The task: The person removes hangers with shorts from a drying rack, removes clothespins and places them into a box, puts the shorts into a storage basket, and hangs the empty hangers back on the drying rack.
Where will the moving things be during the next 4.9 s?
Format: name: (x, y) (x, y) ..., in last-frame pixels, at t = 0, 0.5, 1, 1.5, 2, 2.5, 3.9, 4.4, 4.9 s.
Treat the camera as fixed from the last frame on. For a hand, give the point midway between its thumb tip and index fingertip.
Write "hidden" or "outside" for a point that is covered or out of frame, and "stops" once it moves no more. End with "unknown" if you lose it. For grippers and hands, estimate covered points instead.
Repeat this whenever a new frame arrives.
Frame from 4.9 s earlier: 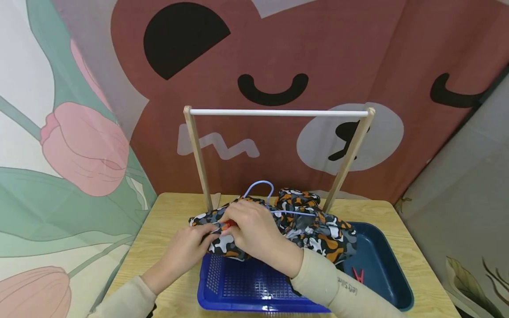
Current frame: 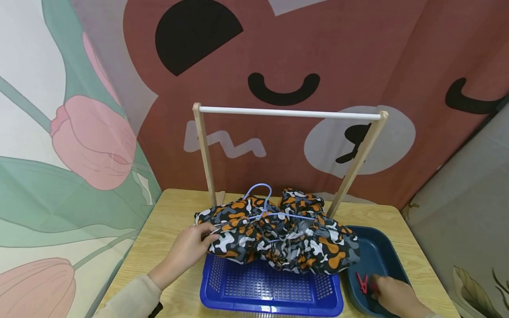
light purple hanger: (264, 213) (264, 213) (264, 214) (264, 213) (264, 214) (264, 214) (261, 210) (262, 210) (251, 208)
left hand: (220, 236) (221, 236) (220, 236) (221, 236) (221, 236) (220, 237) (222, 228) (229, 223) (221, 223)
right hand: (376, 294) (377, 294) (375, 265) (362, 237) (345, 224) (325, 220) (329, 227) (331, 229) (345, 230)

